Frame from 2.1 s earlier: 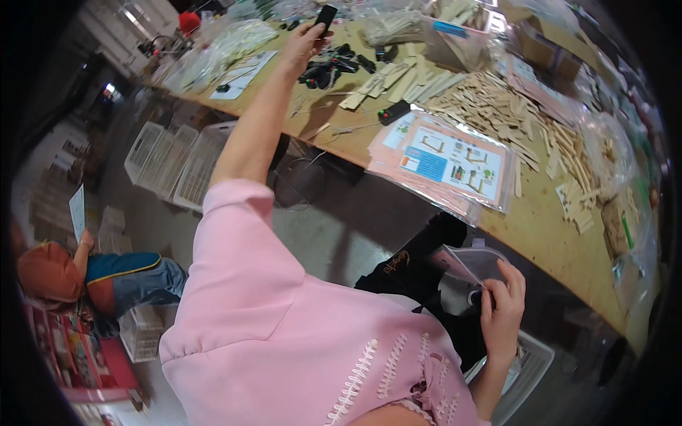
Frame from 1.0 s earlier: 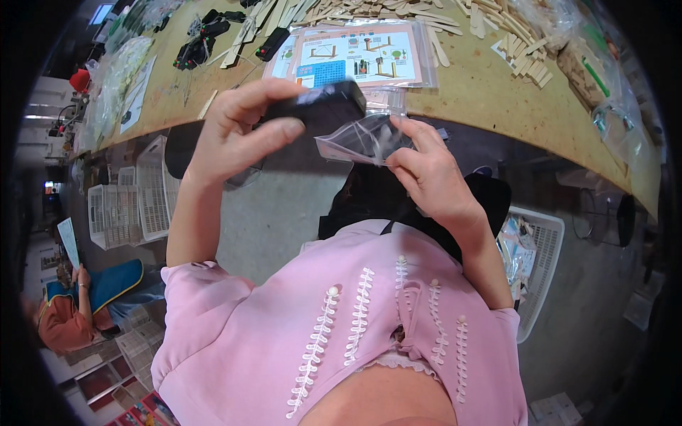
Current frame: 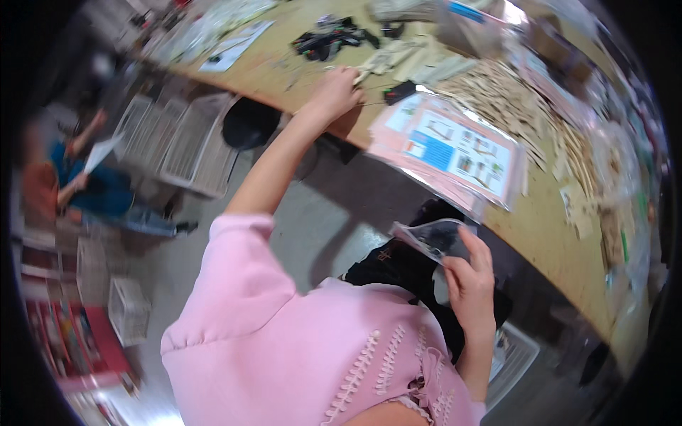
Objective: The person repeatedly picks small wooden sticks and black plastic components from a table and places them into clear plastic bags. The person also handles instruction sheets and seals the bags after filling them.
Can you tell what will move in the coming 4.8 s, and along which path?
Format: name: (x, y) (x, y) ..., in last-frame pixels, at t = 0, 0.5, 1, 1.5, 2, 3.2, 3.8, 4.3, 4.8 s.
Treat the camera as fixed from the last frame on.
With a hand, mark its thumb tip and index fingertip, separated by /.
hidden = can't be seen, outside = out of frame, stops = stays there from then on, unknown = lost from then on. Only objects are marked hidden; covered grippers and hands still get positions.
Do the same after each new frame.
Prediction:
clear zip bag with instruction sheet: (435, 241) (429, 236) (428, 240) (426, 242) (425, 244) (438, 250) (442, 231) (462, 243) (450, 243)
long flat wooden stick: (368, 70) (377, 69) (378, 64) (380, 63) (378, 63) (352, 73) (395, 138) (426, 195) (451, 247)
left hand: (372, 93)/(364, 82) (366, 80)/(362, 79) (361, 79)/(361, 74) (362, 75)/(359, 72) (362, 72)/(358, 69) (337, 66)/(337, 66) (328, 126)/(335, 116) (443, 240)/(445, 231) (439, 240)/(440, 232)
right hand: (449, 267)/(451, 262) (450, 259)/(450, 254) (449, 264)/(448, 258) (446, 266)/(445, 261) (443, 268)/(442, 262) (448, 276)/(450, 270) (457, 265)/(460, 258) (463, 267)/(464, 260) (461, 270)/(462, 263)

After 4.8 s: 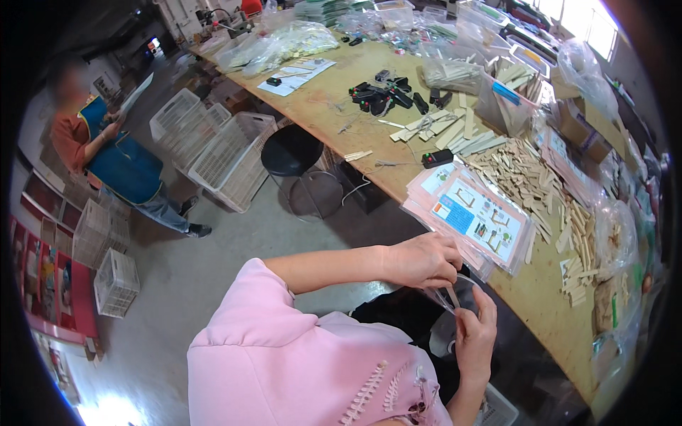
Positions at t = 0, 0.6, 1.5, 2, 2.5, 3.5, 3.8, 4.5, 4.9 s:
clear zip bag with instruction sheet: (452, 293) (465, 300) (477, 299) (478, 304) (480, 325) (486, 323) (483, 330) stops
thin pale stick: hidden (487, 141) (456, 138) (491, 310) hidden hidden hidden hidden hidden
short flat wooden stick: hidden hidden hidden hidden (522, 177) (493, 328) hidden hidden hidden
left hand: (444, 288)/(446, 282) (475, 156)/(470, 150) (454, 132)/(458, 129) (475, 292)/(485, 291) (525, 178)/(523, 170) (498, 313)/(504, 309) (536, 215)/(539, 206) (531, 232)/(534, 220) (532, 229)/(529, 223)
right hand: (458, 318)/(461, 311) (471, 325)/(472, 321) (481, 326)/(486, 321) (475, 329)/(481, 325) (476, 350)/(480, 348) (480, 342)/(486, 339) (476, 356)/(482, 352) stops

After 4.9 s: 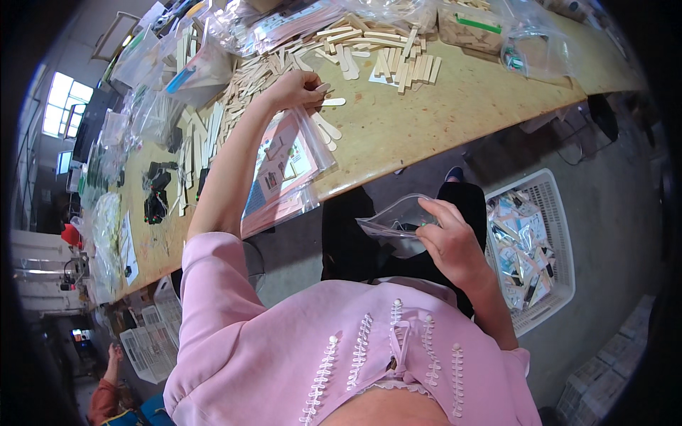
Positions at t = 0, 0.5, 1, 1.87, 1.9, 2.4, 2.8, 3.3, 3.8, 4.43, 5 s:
clear zip bag with instruction sheet: (396, 220) (398, 223) (400, 220) (400, 197) (402, 195) (428, 194) (423, 186) (451, 190) (466, 183) (478, 179) (497, 155)
bunch of round-ended craft sticks: (324, 97) (329, 103) (312, 71) (420, 205) (424, 202) (450, 202) hidden hidden hidden hidden hidden
thick square-ended wooden stick: hidden hidden hidden (386, 68) (386, 68) (388, 73) (433, 180) hidden hidden hidden hidden
small wooden blocks: hidden hidden hidden hidden hidden hidden hidden hidden outside (462, 7) (493, 32)
left hand: (325, 98)/(320, 98) (321, 107)/(319, 102) (309, 74)/(311, 74) (395, 100)/(391, 92) (395, 91)/(385, 84) (370, 87)/(369, 80) (403, 181)/(412, 171) outside (383, 15)/(376, 13) (459, 14)/(454, 10) (494, 37)/(488, 34)
right hand: (424, 238)/(421, 231) (426, 238)/(426, 236) (427, 234)/(426, 227) (430, 219)/(430, 212) (432, 218)/(433, 213) (450, 219)/(451, 210) (440, 210)/(443, 203) (473, 214)/(472, 210) (483, 208)/(483, 202) (496, 206)/(497, 198) (512, 183)/(513, 179)

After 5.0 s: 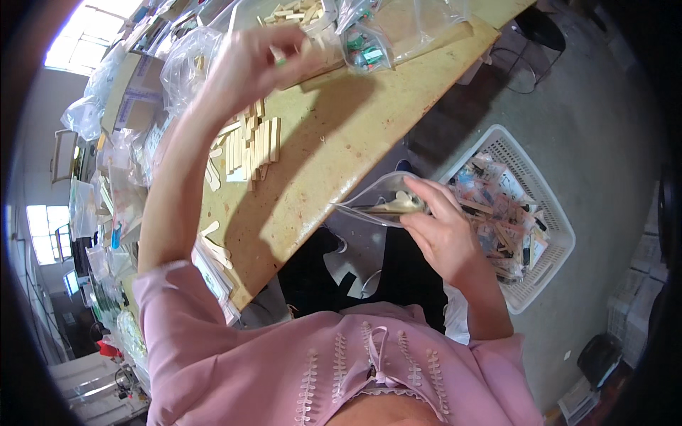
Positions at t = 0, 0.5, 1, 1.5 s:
clear zip bag with instruction sheet: (379, 202) (390, 200) (392, 218) (349, 283)
small wooden blocks: (309, 49) (409, 206) (415, 223) hidden
small packet of green parts: (368, 52) (372, 46) (393, 180) hidden
left hand: (311, 58)/(306, 56) (377, 75)/(384, 54) (391, 183)/(395, 152) (313, 282)/(311, 271)
right hand: (409, 227)/(409, 221) (415, 228)/(412, 219) (419, 244)/(419, 237) (376, 291)/(368, 286)

